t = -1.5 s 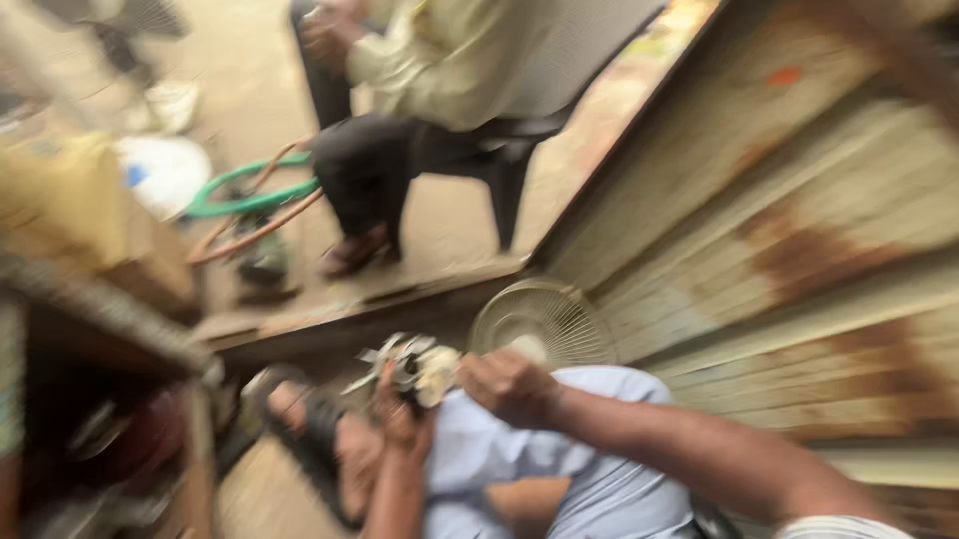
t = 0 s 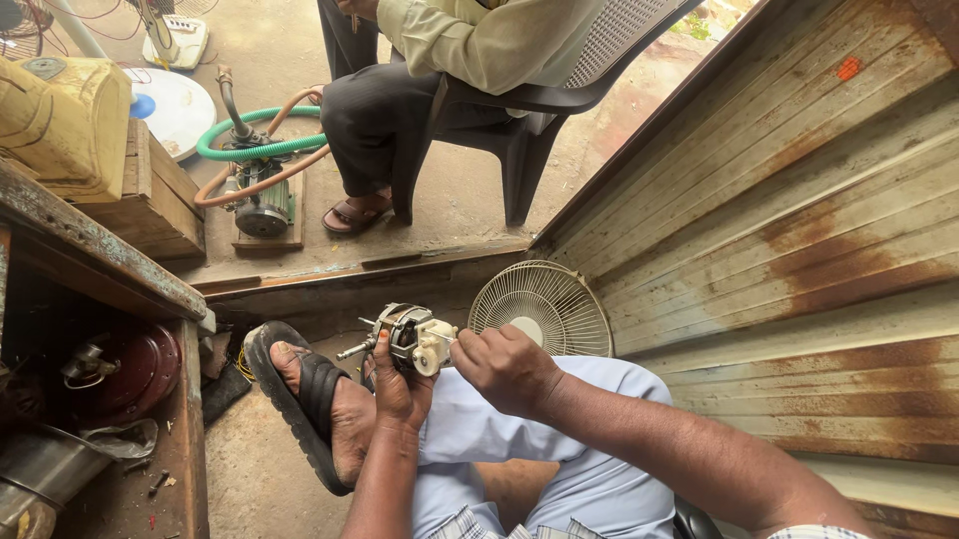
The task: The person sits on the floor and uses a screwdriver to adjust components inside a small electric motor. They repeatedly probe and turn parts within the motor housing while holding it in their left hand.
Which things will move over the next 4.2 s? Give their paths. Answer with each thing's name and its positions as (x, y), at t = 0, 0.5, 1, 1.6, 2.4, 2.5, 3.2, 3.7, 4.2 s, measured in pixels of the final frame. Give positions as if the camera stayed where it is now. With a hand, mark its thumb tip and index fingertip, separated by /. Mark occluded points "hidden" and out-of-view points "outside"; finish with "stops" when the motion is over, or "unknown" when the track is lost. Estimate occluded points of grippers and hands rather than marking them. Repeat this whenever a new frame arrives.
screwdriver: (451, 340) (449, 340) (454, 341) (431, 375) (425, 363) (423, 362) (449, 362) (446, 360) (440, 358)
left hand: (379, 328)/(401, 315) (379, 327)/(398, 314) (378, 323)/(406, 309) (358, 333)/(401, 314) (359, 333)/(405, 322) (362, 333)/(407, 323) (381, 319)/(411, 313) (373, 322)/(409, 309) (368, 320)/(406, 308)
right hand: (475, 363)/(462, 339) (473, 359)/(459, 340) (462, 352)/(457, 342) (451, 385)/(446, 382) (450, 378)/(446, 377) (447, 380)/(450, 376) (458, 373)/(460, 370) (472, 375)/(461, 366) (467, 379)/(454, 362)

